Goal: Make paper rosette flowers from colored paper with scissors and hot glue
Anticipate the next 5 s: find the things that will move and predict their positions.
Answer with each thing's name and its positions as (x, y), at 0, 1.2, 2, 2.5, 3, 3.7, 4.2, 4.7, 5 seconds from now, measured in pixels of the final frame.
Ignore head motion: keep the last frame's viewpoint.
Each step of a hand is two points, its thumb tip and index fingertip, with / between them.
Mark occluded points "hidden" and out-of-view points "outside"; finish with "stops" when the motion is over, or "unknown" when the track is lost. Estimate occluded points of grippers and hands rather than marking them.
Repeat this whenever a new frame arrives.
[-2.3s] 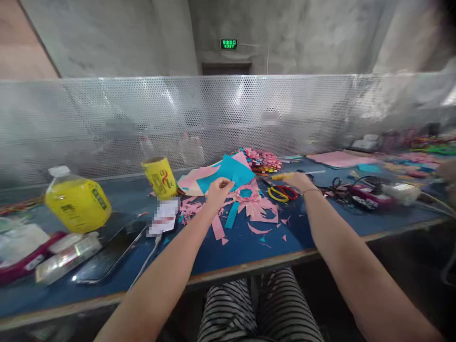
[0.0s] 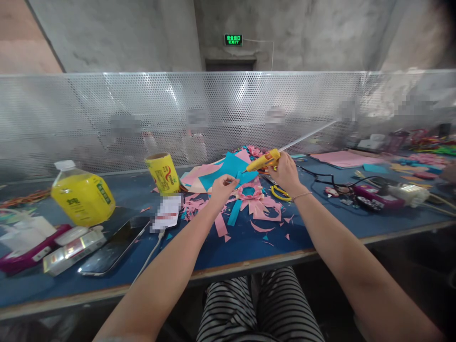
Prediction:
yellow hot glue gun: (265, 161) hidden (302, 183) stops
pink and blue paper rosette: (249, 193) (249, 193) (249, 193) (249, 193) (248, 195) (250, 188) (246, 189) (243, 186) (243, 185)
small blue paper strip petal: (241, 177) (240, 178) (240, 183) (259, 178) (255, 179) (256, 167) (253, 165) (261, 160) (261, 160)
left hand: (240, 180)/(235, 185) (239, 181)/(235, 183) (243, 183)/(237, 185) (240, 197)/(236, 200) (242, 202)/(238, 202) (245, 192)/(239, 191) (241, 190)/(234, 189) (236, 186)/(228, 178) (236, 185)/(232, 178)

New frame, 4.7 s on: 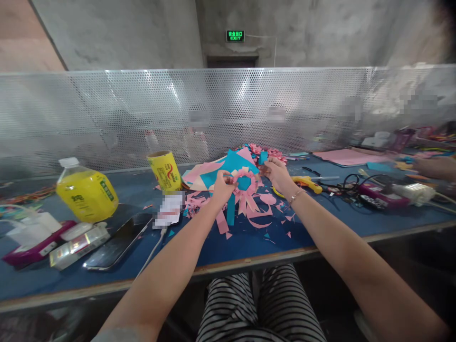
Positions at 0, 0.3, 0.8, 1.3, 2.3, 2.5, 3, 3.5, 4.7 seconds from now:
pink and blue paper rosette: (244, 183) (244, 183) (247, 184) (245, 184) (242, 182) (242, 182) (243, 180) (234, 174) (240, 176)
small blue paper strip petal: (263, 158) (263, 157) (259, 157) (258, 160) (252, 170) (251, 168) (257, 162) (261, 161) (258, 166)
right hand: (263, 162)/(268, 163) (261, 160)/(268, 164) (258, 161)/(260, 164) (257, 163)/(261, 165) (254, 174)/(258, 174) (254, 173)/(258, 174) (258, 167)/(263, 168) (263, 164)/(268, 161) (258, 168)/(260, 167)

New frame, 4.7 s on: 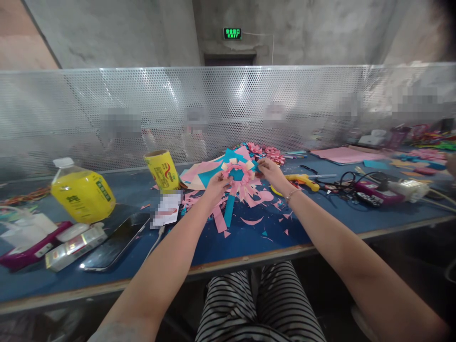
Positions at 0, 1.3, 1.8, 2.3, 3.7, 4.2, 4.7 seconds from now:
left hand: (235, 178)/(227, 178) (234, 175)/(226, 175) (235, 176)/(226, 176) (235, 175)/(227, 175) (232, 168)/(228, 169) unknown
right hand: (255, 166)/(257, 166) (247, 176)/(244, 170) (246, 176)/(244, 173) (248, 179)/(244, 171) (243, 182)/(237, 182) (243, 183)/(234, 180) (241, 180)/(238, 175)

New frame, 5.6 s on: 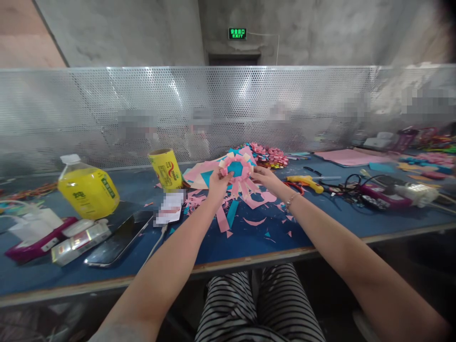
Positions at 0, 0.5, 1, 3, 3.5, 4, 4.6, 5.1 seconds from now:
pink and blue paper rosette: (236, 169) (238, 171) (245, 176) (219, 168) (224, 169) (236, 191) stops
long blue paper strip: (232, 213) (232, 213) (232, 213) (231, 214) (230, 209) (250, 176) (242, 185) (235, 180)
left hand: (235, 172)/(228, 173) (237, 175)/(231, 174) (241, 178)/(233, 179) (217, 167)/(210, 174) (225, 170)/(217, 174) (232, 186)/(224, 178) (239, 183)/(237, 179) (237, 178)/(230, 174)
right hand: (248, 174)/(245, 173) (248, 175)/(250, 174) (257, 163)/(255, 160) (241, 211)/(228, 211) (240, 203)/(237, 206) (253, 180)/(249, 176) (249, 187)/(248, 185) (295, 183)/(304, 181)

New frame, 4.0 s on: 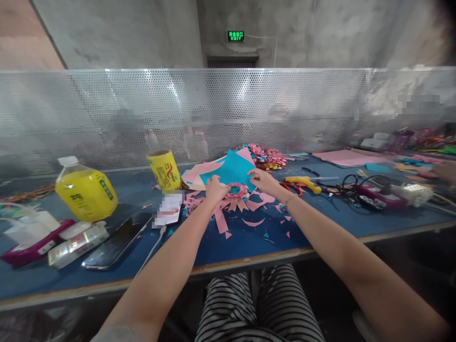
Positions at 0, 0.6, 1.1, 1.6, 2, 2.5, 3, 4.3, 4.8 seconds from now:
yellow hot glue gun: (303, 181) (303, 181) (295, 179) (295, 180) (297, 172) (270, 157) (267, 158) (267, 159) (278, 160)
long blue paper strip: (249, 178) (240, 186) (233, 182) (238, 178) (238, 177) (240, 177) (240, 176) (239, 176) (236, 176)
left hand: (231, 188)/(223, 179) (237, 184)/(236, 181) (235, 179)/(229, 175) (237, 177)/(234, 178) (233, 176)/(233, 177) (234, 178)/(235, 182) (235, 178)/(235, 182) (233, 177)/(233, 180) (231, 175)/(231, 178)
right hand: (252, 182)/(248, 177) (247, 188)/(247, 186) (293, 184)/(303, 182) (290, 183)/(296, 184) (294, 176)/(299, 176) (268, 167)/(275, 159) (269, 168)/(273, 161) (271, 167)/(274, 160) (277, 169)/(286, 162)

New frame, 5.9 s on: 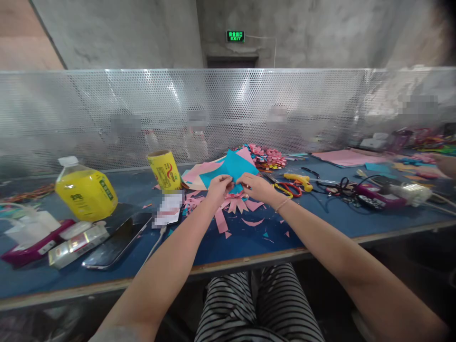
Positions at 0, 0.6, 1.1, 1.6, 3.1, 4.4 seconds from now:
long blue paper strip: (236, 185) (237, 182) (238, 178) (241, 178) (242, 179) (245, 177)
left hand: (236, 177)/(231, 179) (237, 175)/(230, 178) (236, 180)/(234, 179) (237, 182)/(237, 181) (235, 186)/(239, 184) (245, 182)/(241, 184)
right hand: (243, 186)/(236, 187) (240, 184)/(240, 186) (243, 180)/(244, 183) (244, 177)/(246, 182) (242, 178)/(247, 177) (246, 172)/(251, 174)

